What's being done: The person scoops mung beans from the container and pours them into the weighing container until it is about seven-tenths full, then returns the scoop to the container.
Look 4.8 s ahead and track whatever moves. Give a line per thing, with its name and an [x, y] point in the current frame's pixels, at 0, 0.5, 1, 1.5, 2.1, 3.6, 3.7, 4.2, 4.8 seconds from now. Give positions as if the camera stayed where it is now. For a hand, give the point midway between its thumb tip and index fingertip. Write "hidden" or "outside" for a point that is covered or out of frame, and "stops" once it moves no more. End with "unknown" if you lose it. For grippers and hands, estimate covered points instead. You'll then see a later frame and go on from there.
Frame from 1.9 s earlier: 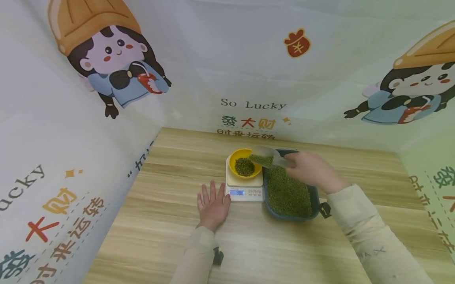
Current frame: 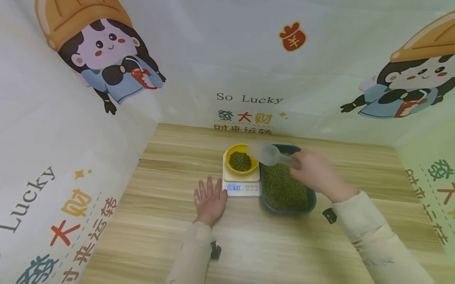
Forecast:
clear plastic scoop: [271, 156] [300, 179] [309, 199] [299, 195] [287, 182] [281, 174] stops
right hand: [281, 164] [304, 179] [309, 196] [297, 196] [286, 190] [280, 180] stops

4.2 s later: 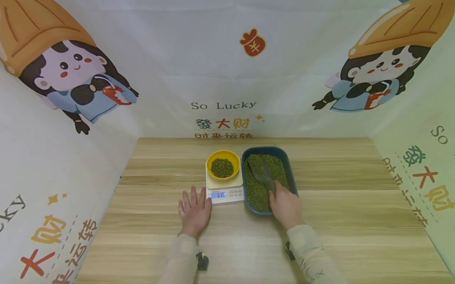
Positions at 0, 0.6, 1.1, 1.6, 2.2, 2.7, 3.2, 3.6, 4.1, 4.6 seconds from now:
clear plastic scoop: [264, 175] [265, 175] [263, 170] [263, 167] [265, 164] [264, 164] [261, 167] [259, 170] stops

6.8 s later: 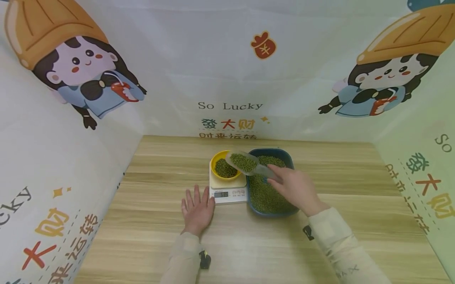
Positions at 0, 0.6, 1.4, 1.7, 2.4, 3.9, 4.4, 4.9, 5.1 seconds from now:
clear plastic scoop: [251, 166] [253, 165] [255, 163] [254, 163] [252, 157] [256, 159] [280, 181] [281, 200] [279, 200]
right hand: [260, 171] [261, 167] [261, 165] [260, 164] [260, 159] [264, 163] [286, 180] [281, 197] [280, 196]

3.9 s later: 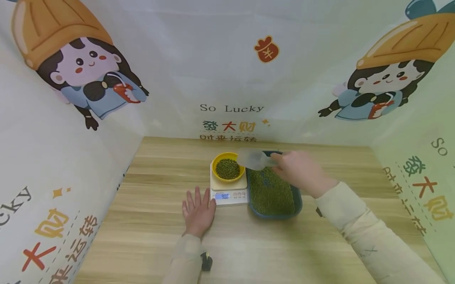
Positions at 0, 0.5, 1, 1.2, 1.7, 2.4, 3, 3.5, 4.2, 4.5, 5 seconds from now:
clear plastic scoop: [258, 160] [282, 182] [282, 201] [280, 201] [274, 190] [266, 182] [266, 177] [266, 176] [266, 176] [266, 175] [266, 172]
right hand: [266, 165] [287, 182] [283, 198] [281, 197] [276, 189] [266, 186] stops

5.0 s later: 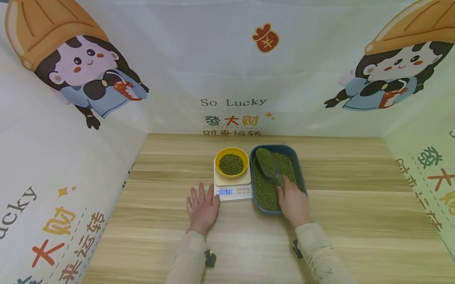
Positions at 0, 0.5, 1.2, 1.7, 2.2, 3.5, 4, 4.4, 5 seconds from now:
clear plastic scoop: [270, 167] [272, 164] [274, 163] [272, 163] [272, 165] [269, 166] [267, 167] [258, 158] [260, 161]
right hand: [271, 178] [273, 176] [274, 175] [273, 176] [272, 176] [271, 177] [269, 177] [264, 169] [265, 164]

